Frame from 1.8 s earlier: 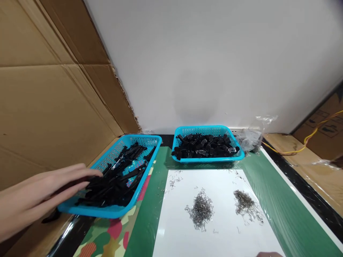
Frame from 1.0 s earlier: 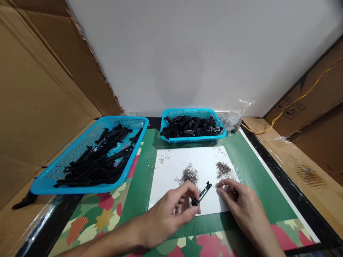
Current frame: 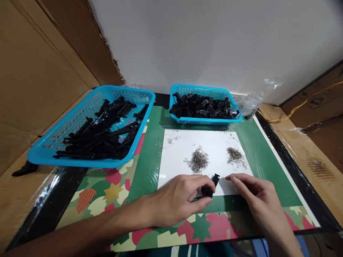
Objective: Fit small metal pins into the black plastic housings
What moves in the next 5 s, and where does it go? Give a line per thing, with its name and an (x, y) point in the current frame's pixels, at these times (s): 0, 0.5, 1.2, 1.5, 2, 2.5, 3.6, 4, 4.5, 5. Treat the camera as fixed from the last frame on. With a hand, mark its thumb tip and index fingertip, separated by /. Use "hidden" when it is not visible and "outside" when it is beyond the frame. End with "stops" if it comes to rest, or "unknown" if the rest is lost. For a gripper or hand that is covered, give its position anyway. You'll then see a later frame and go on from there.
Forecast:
long black plastic housing: (211, 185) (213, 180) (212, 179) (213, 181) (213, 187) (214, 188) stops
thin metal pick tool: hidden hidden (224, 190) (225, 191) (227, 190) (228, 189) (244, 181) (242, 183) (243, 183) (247, 180)
left hand: (211, 202)/(214, 197) (213, 195)/(213, 192) (211, 189)/(208, 191) (212, 192)/(210, 193) (215, 195)/(220, 187) (214, 198)/(221, 195) (216, 202)/(219, 193) (216, 203)/(220, 194) (217, 203)/(221, 193) (216, 203)/(222, 191)
right hand: (230, 178)/(225, 179) (216, 192)/(219, 212) (214, 190)/(212, 192) (214, 192)/(213, 196) (224, 187)/(225, 194) (223, 187)/(223, 194) (240, 176)/(234, 186) (232, 180)/(229, 184) (236, 177)/(231, 185) (242, 180)/(240, 189)

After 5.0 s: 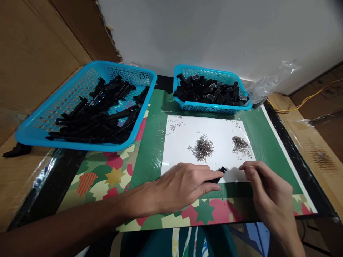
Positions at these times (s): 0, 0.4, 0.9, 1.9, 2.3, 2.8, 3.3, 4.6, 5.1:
long black plastic housing: (218, 176) (220, 171) (219, 168) (220, 166) (216, 161) (214, 161) (217, 163) (215, 161) (213, 162)
thin metal pick tool: (252, 168) hidden hidden hidden (229, 175) hidden hidden hidden hidden
left hand: (220, 189)/(226, 178) (219, 189)/(226, 180) (216, 186)/(223, 185) (222, 194)/(224, 186) (221, 180)/(216, 183) (218, 174)/(213, 183) (224, 184)/(213, 185) (217, 174)/(208, 179) (216, 176)/(207, 180)
right hand: (248, 168)/(243, 176) (234, 183)/(230, 185) (234, 181)/(231, 185) (233, 188)/(231, 197) (223, 183)/(219, 182) (219, 181)/(216, 182) (220, 182)/(217, 183) (220, 183)/(215, 181) (219, 184)/(212, 180)

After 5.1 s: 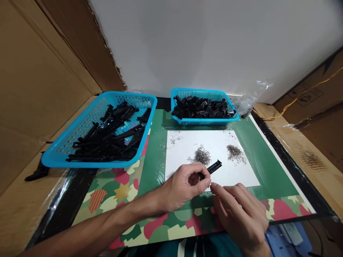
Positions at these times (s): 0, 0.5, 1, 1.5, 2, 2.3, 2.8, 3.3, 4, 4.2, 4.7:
long black plastic housing: (211, 169) (214, 175) (214, 184) (215, 186) (215, 184) (215, 184) (216, 184) (217, 184) (213, 182) (205, 167) (203, 160)
thin metal pick tool: hidden hidden (232, 178) (234, 185) (234, 181) (250, 178) (239, 175) (237, 175) (238, 173) hidden hidden
left hand: (214, 181)/(208, 187) (215, 184)/(218, 181) (218, 197)/(222, 185) (217, 199)/(223, 190) (217, 196)/(224, 189) (218, 198)/(223, 187) (218, 199)/(223, 186) (215, 194)/(222, 184) (216, 185)/(215, 197) (209, 175)/(213, 169) (207, 177)/(211, 180)
right hand: (219, 190)/(212, 186) (226, 185)/(228, 188) (221, 179)/(231, 191) (221, 180)/(227, 192) (223, 182)/(222, 183) (252, 171)/(234, 170) (234, 171)/(228, 182) (231, 171)/(224, 181) (234, 168)/(225, 180) (239, 163)/(239, 185) (212, 170)/(213, 174)

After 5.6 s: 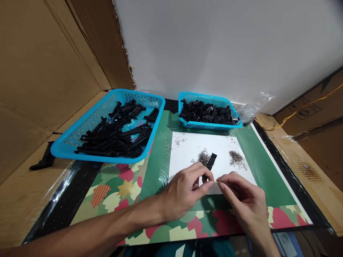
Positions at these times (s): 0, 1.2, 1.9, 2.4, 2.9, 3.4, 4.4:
long black plastic housing: (210, 166) (214, 171) (218, 175) (219, 178) (216, 181) (210, 181) (209, 184)
thin metal pick tool: hidden (222, 205) (225, 203) (231, 195) (251, 180) (225, 169) (224, 172)
left hand: (213, 182)/(213, 186) (212, 182)/(215, 162) (213, 184)/(220, 169) (216, 188)/(216, 168) (209, 182)/(213, 175) (205, 184)/(212, 183) (206, 188)/(207, 191)
right hand: (220, 183)/(218, 186) (217, 188)/(213, 187) (217, 189)/(210, 188) (224, 184)/(218, 185) (245, 174)/(228, 165) (214, 167)/(215, 180) (216, 171)/(215, 184)

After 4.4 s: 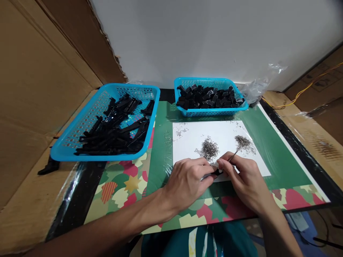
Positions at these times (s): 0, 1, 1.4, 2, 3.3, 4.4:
long black plastic housing: (214, 172) (218, 172) (218, 173) (219, 173) (224, 169) (220, 172)
thin metal pick tool: (229, 159) (238, 156) (233, 156) (228, 175) (235, 185) (232, 160)
left hand: (211, 176)/(212, 178) (213, 174)/(216, 175) (212, 175)/(214, 177) (214, 176)/(219, 172) (216, 175)/(218, 173) (214, 177)/(216, 177)
right hand: (220, 158)/(220, 172) (229, 154)/(227, 168) (224, 155)/(226, 171) (227, 175)/(221, 179) (225, 178)/(222, 178) (221, 161)/(222, 171)

